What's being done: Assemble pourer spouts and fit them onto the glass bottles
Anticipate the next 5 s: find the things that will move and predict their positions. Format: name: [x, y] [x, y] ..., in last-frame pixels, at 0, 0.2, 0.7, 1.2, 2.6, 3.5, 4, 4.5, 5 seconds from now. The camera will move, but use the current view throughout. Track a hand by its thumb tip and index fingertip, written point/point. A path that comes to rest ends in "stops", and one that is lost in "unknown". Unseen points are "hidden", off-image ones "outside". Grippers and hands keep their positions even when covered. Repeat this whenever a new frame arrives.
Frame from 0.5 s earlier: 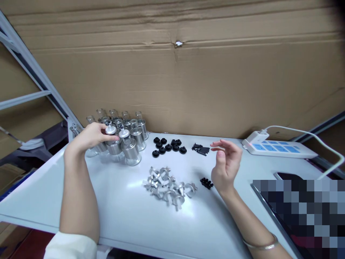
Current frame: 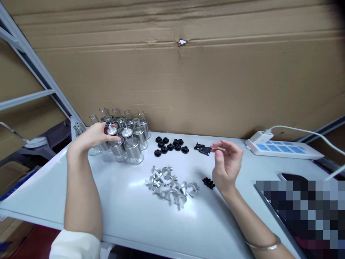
silver metal pourer spout: hidden hidden hidden [179, 182] [194, 153] [187, 159] [183, 161] [181, 162] [183, 162]
small black spout tip insert: hidden hidden hidden hidden hidden hidden hidden [213, 182] [210, 164]
left hand: [121, 139]/[117, 131] [108, 140]/[97, 116] [96, 131]/[87, 119] [172, 182]/[177, 175] [199, 160]/[194, 153] [190, 158]/[189, 159] [188, 159]/[185, 159] [187, 160]/[183, 159] [188, 162]/[185, 162]
right hand: [217, 151]/[221, 143] [215, 151]/[220, 143] [192, 161]/[188, 163] [185, 190]/[180, 183] [198, 155]/[199, 151] [188, 163]/[185, 161] [218, 179]/[212, 177] [218, 188]/[217, 186] [206, 169]/[214, 167]

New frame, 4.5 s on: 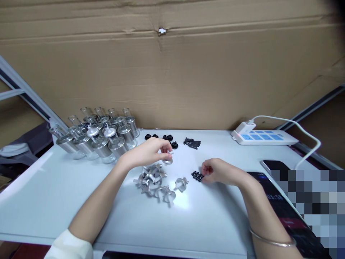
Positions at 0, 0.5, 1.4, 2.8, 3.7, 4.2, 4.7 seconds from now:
silver metal pourer spout: [168, 158] [170, 159] [172, 160] [173, 159] [177, 157] [184, 152] [189, 151]
small black spout tip insert: [202, 175] [196, 158] [180, 155] [176, 151] [178, 148] [187, 144] hidden
left hand: [173, 156]/[170, 156] [174, 158]/[172, 158] [178, 160]/[178, 160] [177, 157]/[178, 154] [176, 154]/[183, 150] [163, 139]/[168, 136] [144, 150]/[150, 151]
right hand: [206, 180]/[205, 179] [193, 163]/[200, 161] [183, 157]/[177, 156] [173, 167]/[179, 153] [175, 163]/[180, 159] [180, 156]/[186, 150] [184, 154]/[189, 151]

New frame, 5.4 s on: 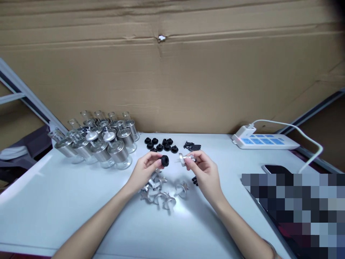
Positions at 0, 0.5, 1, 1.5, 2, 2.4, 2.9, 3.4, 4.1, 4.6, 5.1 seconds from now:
silver metal pourer spout: [184, 160] [177, 164] [174, 168] [174, 172] [177, 171] [175, 168] [172, 169] [171, 171] stops
black ribbed rubber stopper: [165, 160] [169, 165] [167, 167] [167, 173] [172, 172] [173, 171] [171, 171] [171, 173] stops
left hand: [163, 161]/[162, 159] [168, 170]/[168, 161] [167, 172]/[167, 165] [171, 177]/[169, 173] [174, 181]/[171, 170] [172, 172]/[170, 169] [173, 173]/[168, 167] [172, 178]/[169, 170] [171, 178]/[170, 171] [170, 182]/[168, 176] [170, 177]/[169, 173]
right hand: [185, 157]/[187, 160] [179, 161]/[180, 164] [176, 168]/[176, 168] [174, 172]/[174, 174] [178, 168]/[177, 171] [178, 164]/[176, 162] [174, 174]/[172, 168] [175, 177]/[170, 170] [175, 178]/[171, 170] [176, 181]/[171, 174] [173, 179]/[169, 172]

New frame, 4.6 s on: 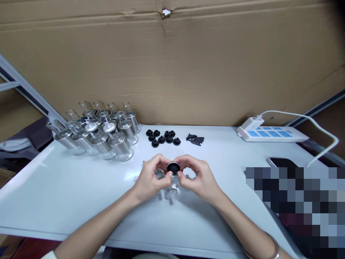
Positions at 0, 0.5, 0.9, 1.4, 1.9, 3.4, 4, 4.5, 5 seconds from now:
silver metal pourer spout: [173, 165] [173, 164] [173, 164] [175, 161] [175, 160] [180, 164] [183, 168] stops
small black spout tip insert: hidden hidden hidden [172, 151] [170, 151] [177, 154] [182, 158] stops
black ribbed rubber stopper: [173, 169] [173, 167] [174, 168] [174, 169] [175, 170] [179, 174] [181, 177] stops
black spout flap lever: hidden hidden hidden hidden hidden [196, 155] [187, 152] [183, 156] [183, 155]
left hand: [172, 174]/[170, 168] [173, 169]/[171, 165] [174, 170]/[174, 163] [173, 171]/[178, 161] [173, 171]/[178, 162] [175, 175]/[183, 167] [177, 179]/[187, 171] [179, 178]/[188, 171] [176, 176]/[185, 170]
right hand: [179, 173]/[174, 166] [175, 171]/[172, 164] [177, 171]/[173, 163] [172, 168]/[172, 162] [177, 165]/[169, 163] [201, 154]/[197, 156] [187, 154]/[190, 154] [184, 157]/[184, 156] [185, 156]/[184, 156]

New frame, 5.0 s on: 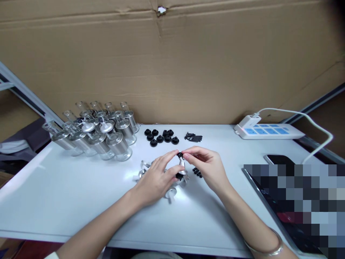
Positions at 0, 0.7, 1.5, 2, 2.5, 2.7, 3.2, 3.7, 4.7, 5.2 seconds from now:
glass bottle with steel sleeve: [81, 142] [81, 142] [81, 142] [81, 142] [81, 142] [81, 142] [81, 142] [81, 142] [75, 140] [69, 141]
silver metal pourer spout: [182, 168] [178, 163] [176, 163] [176, 163] [175, 160] [173, 156] [173, 157] [174, 158] [185, 149] [191, 148]
small black spout tip insert: [180, 155] [176, 152] [174, 151] [172, 151] [170, 148] [168, 146] [169, 145] [168, 149] hidden hidden
black ribbed rubber stopper: [180, 176] [176, 172] [176, 172] [176, 173] [174, 169] [172, 166] [173, 165] [175, 167] [182, 155] [188, 154]
black spout flap lever: [181, 154] [178, 152] [176, 150] [175, 151] [174, 149] [172, 146] [174, 147] [173, 149] [191, 140] [196, 139]
left hand: [174, 175]/[183, 169] [172, 172]/[178, 164] [172, 175]/[177, 164] [173, 175]/[175, 164] [170, 170]/[174, 161] [168, 168]/[172, 158] [169, 167]/[173, 157] [172, 170]/[174, 160] [79, 131]/[64, 128] [66, 137]/[46, 134]
right hand: [183, 155]/[182, 155] [184, 160]/[175, 150] [180, 163]/[175, 149] [175, 170]/[174, 150] [175, 168]/[178, 149] [172, 172]/[173, 155] [176, 169]/[172, 160] [178, 170]/[177, 161] [184, 154]/[193, 145] [190, 152]/[199, 144]

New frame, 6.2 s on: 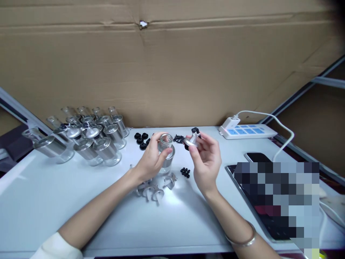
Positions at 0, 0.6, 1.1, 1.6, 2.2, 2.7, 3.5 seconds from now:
glass bottle with steel sleeve: [165, 155] [166, 159] [167, 159] [167, 160] [166, 160] [166, 161] [169, 163]
silver metal pourer spout: [191, 140] [188, 143] [185, 133] [171, 137] [172, 142] stops
small black spout tip insert: [195, 132] [192, 135] [192, 124] [176, 126] [176, 134] [171, 136] [170, 136]
black ribbed rubber stopper: [188, 147] [183, 149] [181, 139] [168, 144] [170, 148] [168, 149] hidden
black spout flap lever: [197, 131] [193, 134] [193, 123] [177, 125] [177, 132] [172, 134] [172, 135]
left hand: [170, 148]/[167, 134] [172, 153]/[168, 140] [173, 154]/[169, 143] [174, 154]/[171, 143] [167, 133]/[181, 135] [168, 136]/[180, 142] [165, 137]/[171, 152]
right hand: [189, 146]/[199, 135] [184, 151]/[195, 136] [186, 140]/[190, 129] [174, 143]/[177, 129] [173, 148]/[175, 132] [171, 150]/[172, 134] [173, 141]/[168, 139]

